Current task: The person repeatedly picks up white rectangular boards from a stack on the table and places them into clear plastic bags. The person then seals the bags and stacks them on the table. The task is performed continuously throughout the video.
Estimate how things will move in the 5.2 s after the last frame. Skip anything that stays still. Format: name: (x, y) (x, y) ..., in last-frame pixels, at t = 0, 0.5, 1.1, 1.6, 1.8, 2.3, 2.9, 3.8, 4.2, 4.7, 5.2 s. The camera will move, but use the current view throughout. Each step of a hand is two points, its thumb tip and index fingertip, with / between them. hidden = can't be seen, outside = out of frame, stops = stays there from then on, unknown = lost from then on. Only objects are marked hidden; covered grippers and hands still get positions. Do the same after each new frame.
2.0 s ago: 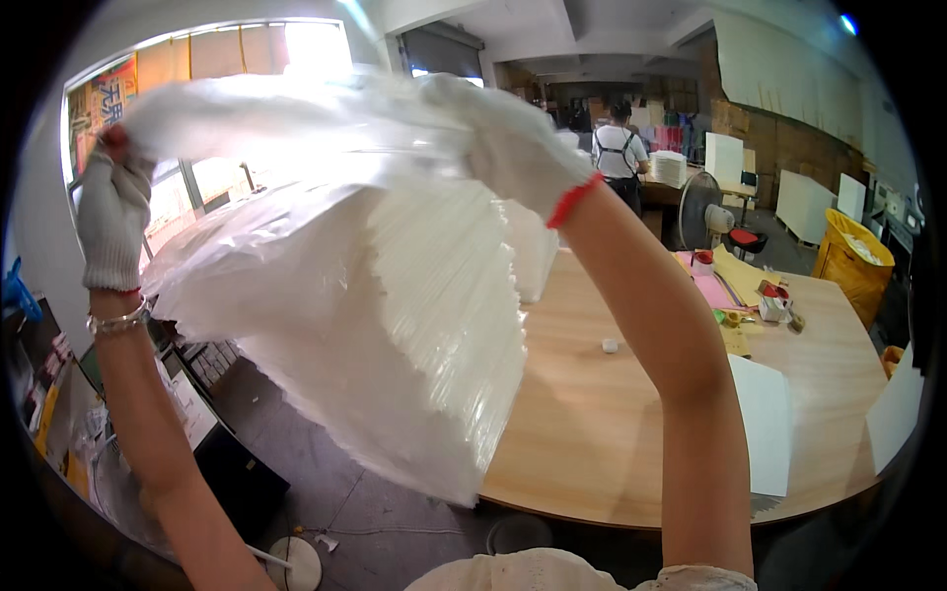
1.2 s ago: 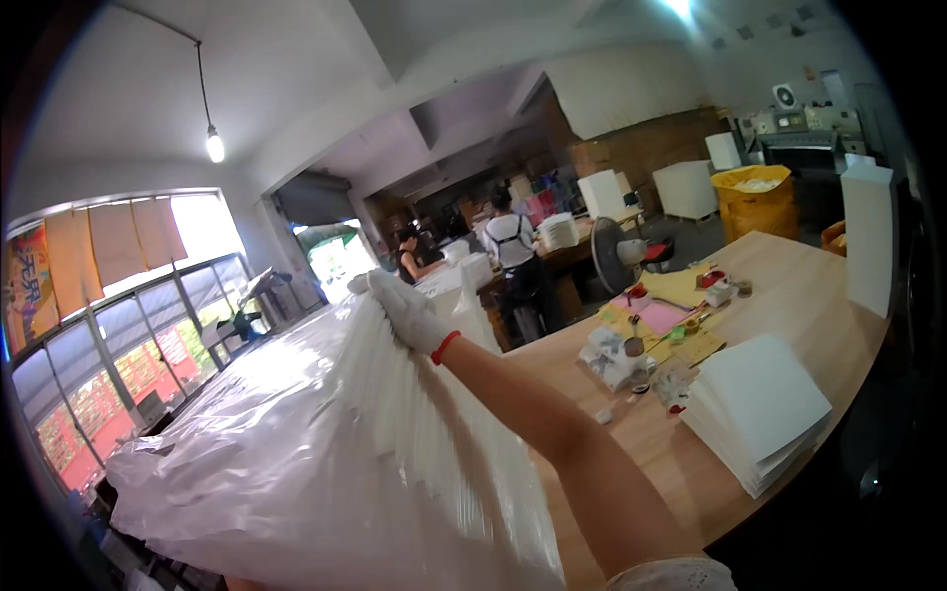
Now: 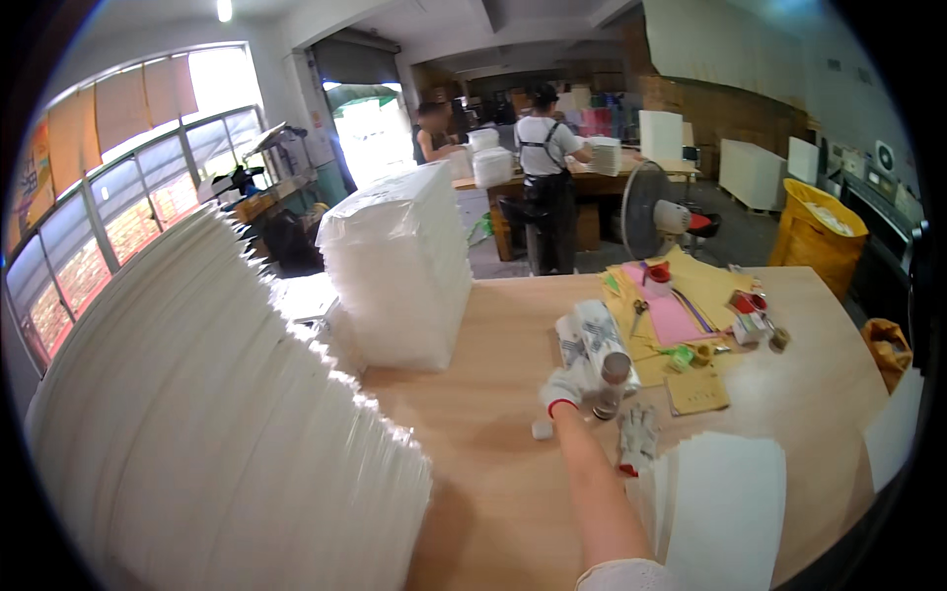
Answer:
bundle of printed clear plastic bags: (570, 352) (570, 351) (580, 341) (518, 424) (509, 552) outside outside outside (521, 579) (542, 580) outside
left hand: (358, 489)/(357, 474) (364, 493)/(358, 479) (374, 505)/(365, 489) (406, 582)/(400, 562) outside/(458, 574) outside outside outside outside outside (512, 590)/(503, 587)
right hand: (549, 379)/(563, 371) (574, 373)/(587, 364) (564, 373)/(575, 358) (509, 469)/(537, 439) outside/(542, 560) outside outside/(529, 587) outside outside/(562, 572) outside/(585, 581) outside

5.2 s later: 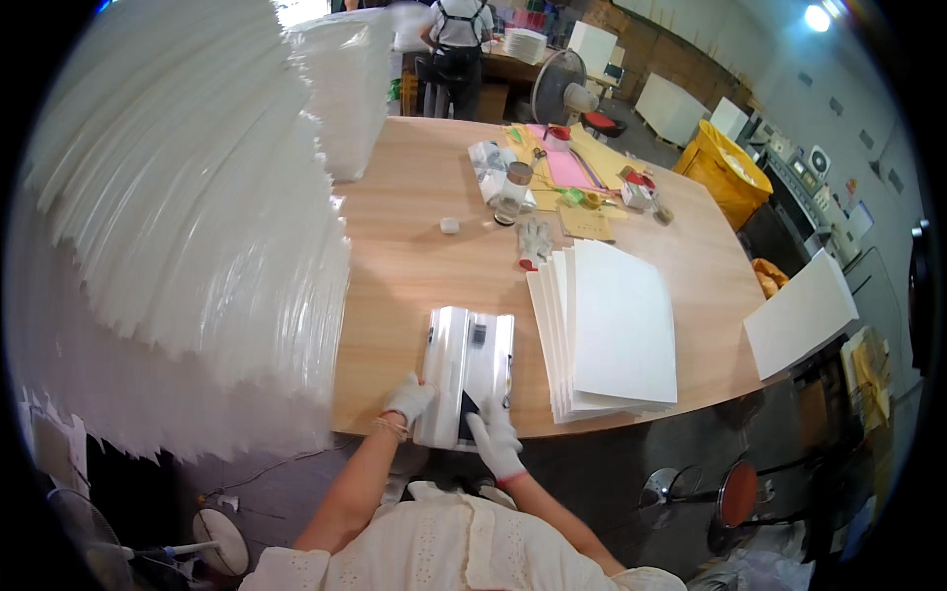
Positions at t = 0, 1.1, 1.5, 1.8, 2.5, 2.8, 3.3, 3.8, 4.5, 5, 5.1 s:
bundle of printed clear plastic bags: (468, 378) (469, 372) (500, 390) (440, 310) (451, 311) (439, 330) (431, 318) (434, 309) (434, 329) stops
left hand: (431, 388)/(420, 388) (415, 365)/(410, 368) (417, 344)/(423, 339) (414, 203)/(406, 220) (422, 383)/(426, 378) (440, 424)/(439, 410) (450, 439)/(442, 418) (446, 444)/(442, 428) (431, 404)/(427, 401) (437, 393)/(431, 392) (440, 389)/(433, 386)
right hand: (472, 418)/(484, 399) (438, 393)/(426, 394) (526, 430)/(514, 426) (538, 432)/(528, 429) (512, 457)/(505, 449) (487, 443)/(479, 436) (420, 299)/(430, 274) (431, 254)/(438, 241) (451, 435)/(443, 436) (447, 431)/(437, 434) (449, 400)/(442, 400)

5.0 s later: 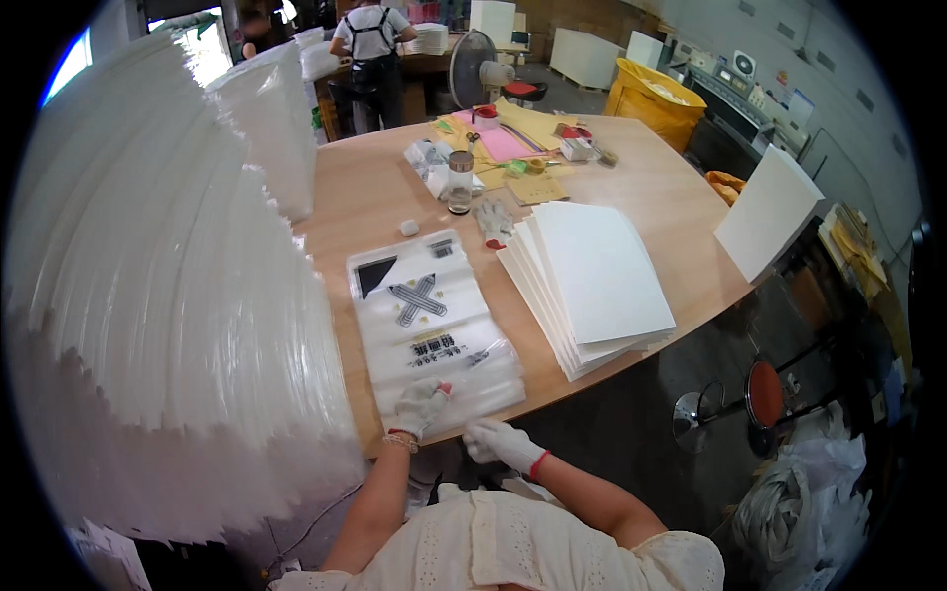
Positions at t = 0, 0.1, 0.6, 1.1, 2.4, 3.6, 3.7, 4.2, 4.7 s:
printed clear plastic bag: (434, 334) (434, 336) (445, 333) (465, 354) (466, 329) (475, 363) (459, 288) hidden hidden
white rectangular board: (605, 273) (605, 273) (605, 273) (599, 270) (484, 387) (474, 363) (454, 284) hidden hidden
left hand: (447, 391)/(441, 392) (448, 386)/(442, 386) (456, 318)/(446, 296) (531, 391)/(526, 381) (498, 399)/(499, 378) (501, 445)/(506, 445) (477, 461)/(475, 454) unknown
right hand: (469, 422)/(461, 429) (460, 393)/(454, 396) (445, 359)/(445, 347) (591, 309)/(592, 302) (528, 367)/(545, 348) (510, 411)/(499, 402) (509, 363)/(496, 345) unknown

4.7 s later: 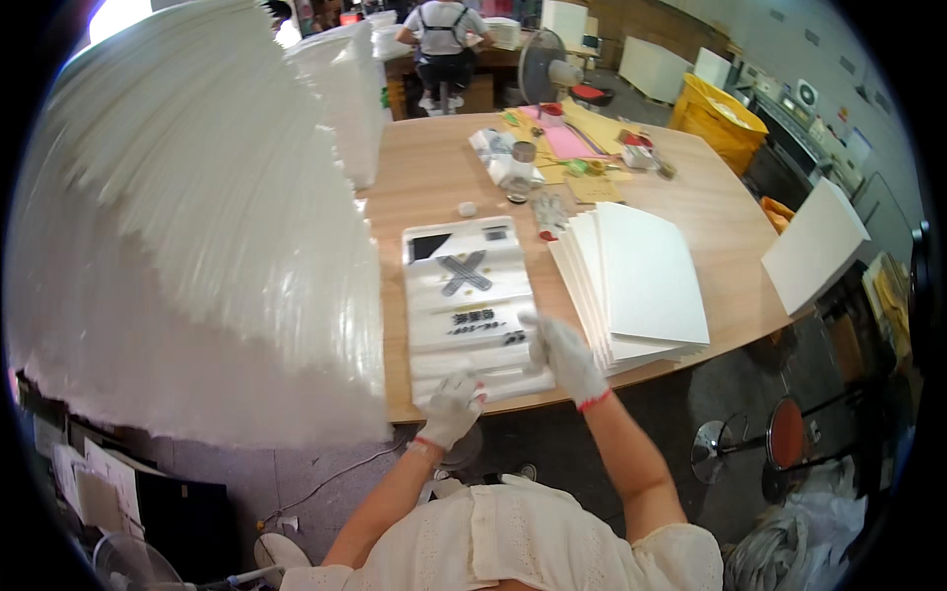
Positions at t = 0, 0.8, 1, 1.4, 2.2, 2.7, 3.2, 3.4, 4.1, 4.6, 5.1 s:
printed clear plastic bag: (472, 307) (480, 309) (467, 304) (483, 295) (504, 316) (499, 319) (497, 323) (500, 300) (511, 367) (520, 334) hidden
white rectangular board: (651, 275) (651, 275) (651, 275) (651, 275) (623, 332) (607, 351) (545, 372) (519, 357) (507, 375) (517, 335) hidden
left hand: (479, 398)/(473, 388) (481, 361)/(473, 361) (466, 348)/(461, 351) (483, 302)/(476, 284) (567, 361)/(580, 351) (539, 401)/(541, 358) (573, 375)/(580, 352) (542, 375)/(547, 360) (460, 461)/(454, 455) (517, 394)/(515, 391) unknown
right hand: (550, 319)/(523, 319) (501, 412)/(494, 412) (482, 346)/(470, 350) (485, 330)/(483, 327) (592, 386)/(596, 373) (587, 394)/(594, 378) (570, 401)/(578, 393) (574, 336)/(592, 322) (557, 453)/(561, 423) (544, 394)/(533, 387) unknown

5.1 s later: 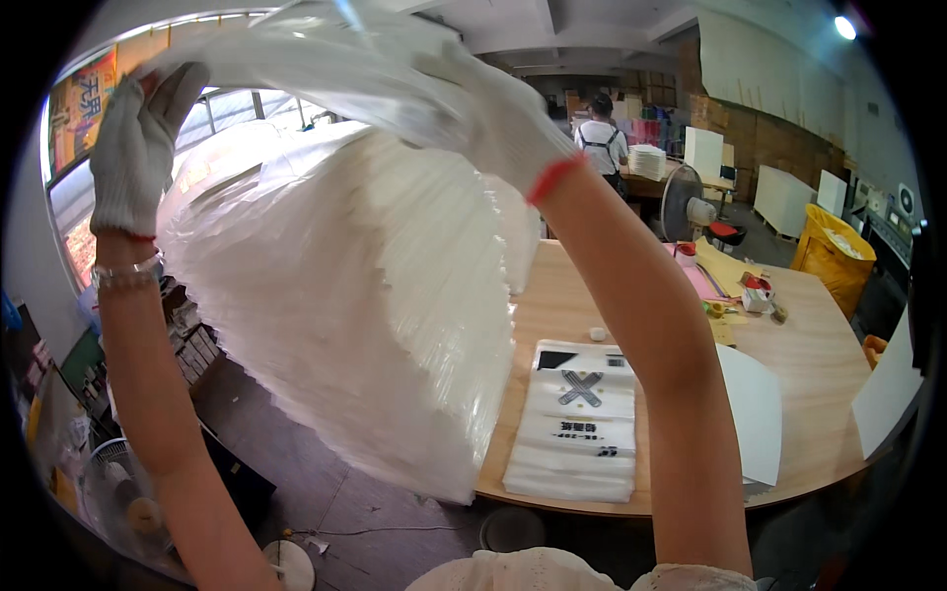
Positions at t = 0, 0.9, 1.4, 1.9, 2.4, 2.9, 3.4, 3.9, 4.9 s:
printed clear plastic bag: (574, 418) (582, 414) (587, 408) (606, 405) (609, 421) (599, 424) (611, 407) (598, 431) (590, 332)
white rectangular board: (747, 412) (747, 412) (747, 412) (747, 412) (733, 428) (691, 466) (623, 480) (585, 487) (588, 333)
left hand: (145, 94)/(161, 85) (567, 474)/(565, 469) (564, 415)/(565, 411) (582, 404)/(581, 379) (654, 474)/(663, 474) (616, 540)/(636, 501) (634, 489)/(647, 462) (530, 466)/(528, 451) (544, 452)/(528, 464)
right hand: (417, 87)/(418, 78) (605, 528)/(597, 534) (599, 461)/(616, 445) (655, 457)/(667, 438) (695, 464)/(704, 464) (639, 510)/(655, 501) (626, 495)/(640, 490) (634, 488)/(648, 474) (622, 418)/(616, 397)

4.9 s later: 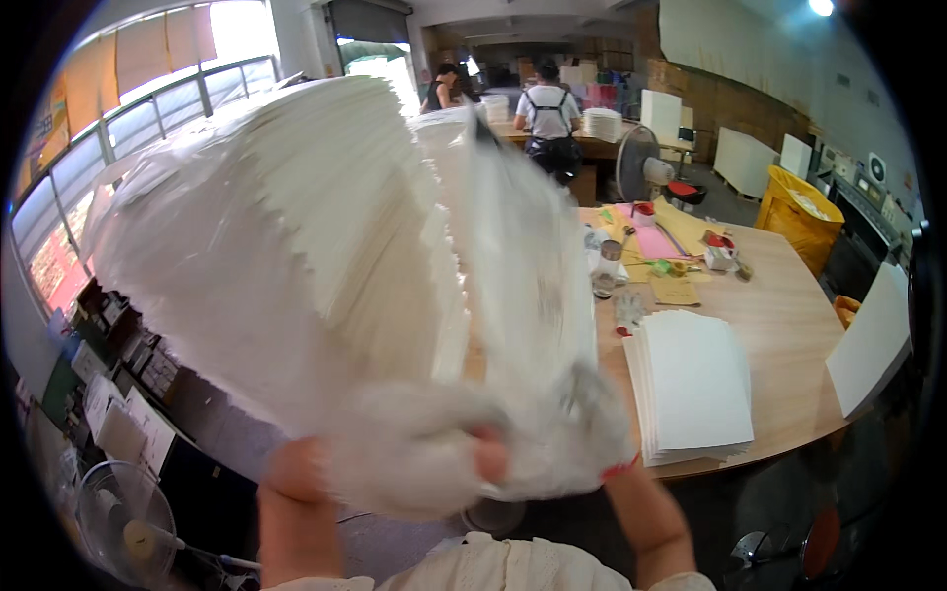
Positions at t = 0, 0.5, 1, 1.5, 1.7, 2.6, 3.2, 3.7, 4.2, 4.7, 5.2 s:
printed clear plastic bag: (530, 303) (191, 133) hidden hidden hidden hidden hidden hidden hidden hidden hidden
white rectangular board: (530, 303) (190, 133) hidden hidden hidden hidden hidden hidden hidden hidden hidden
printed clear plastic bag: hidden (541, 385) (541, 385) (545, 391) (546, 390) (570, 391) (556, 398) (564, 393) (561, 390) (563, 431) (561, 400)
white rectangular board: (700, 381) (700, 381) (700, 381) (700, 381) (700, 381) (711, 374) (658, 432) (599, 449) (557, 442) (565, 425) (563, 399)
left hand: (482, 445)/(468, 457) (99, 217)/(99, 205) (547, 440)/(547, 427) (530, 455)/(531, 452) (531, 427)/(533, 425) (572, 445)/(577, 425) (597, 507)/(605, 476) (610, 461)/(618, 437) (505, 419)/(502, 410) (492, 503)/(488, 499) (558, 458)/(552, 453)
right hand: (581, 388)/(573, 366) (267, 71)/(272, 114) (616, 403)/(596, 399) (567, 472)/(555, 475) (548, 433)/(549, 433) (680, 432)/(684, 419) (637, 479)/(637, 468) (608, 474)/(616, 466) (606, 424)/(616, 429) (614, 506)/(621, 511) (588, 462)/(582, 455)

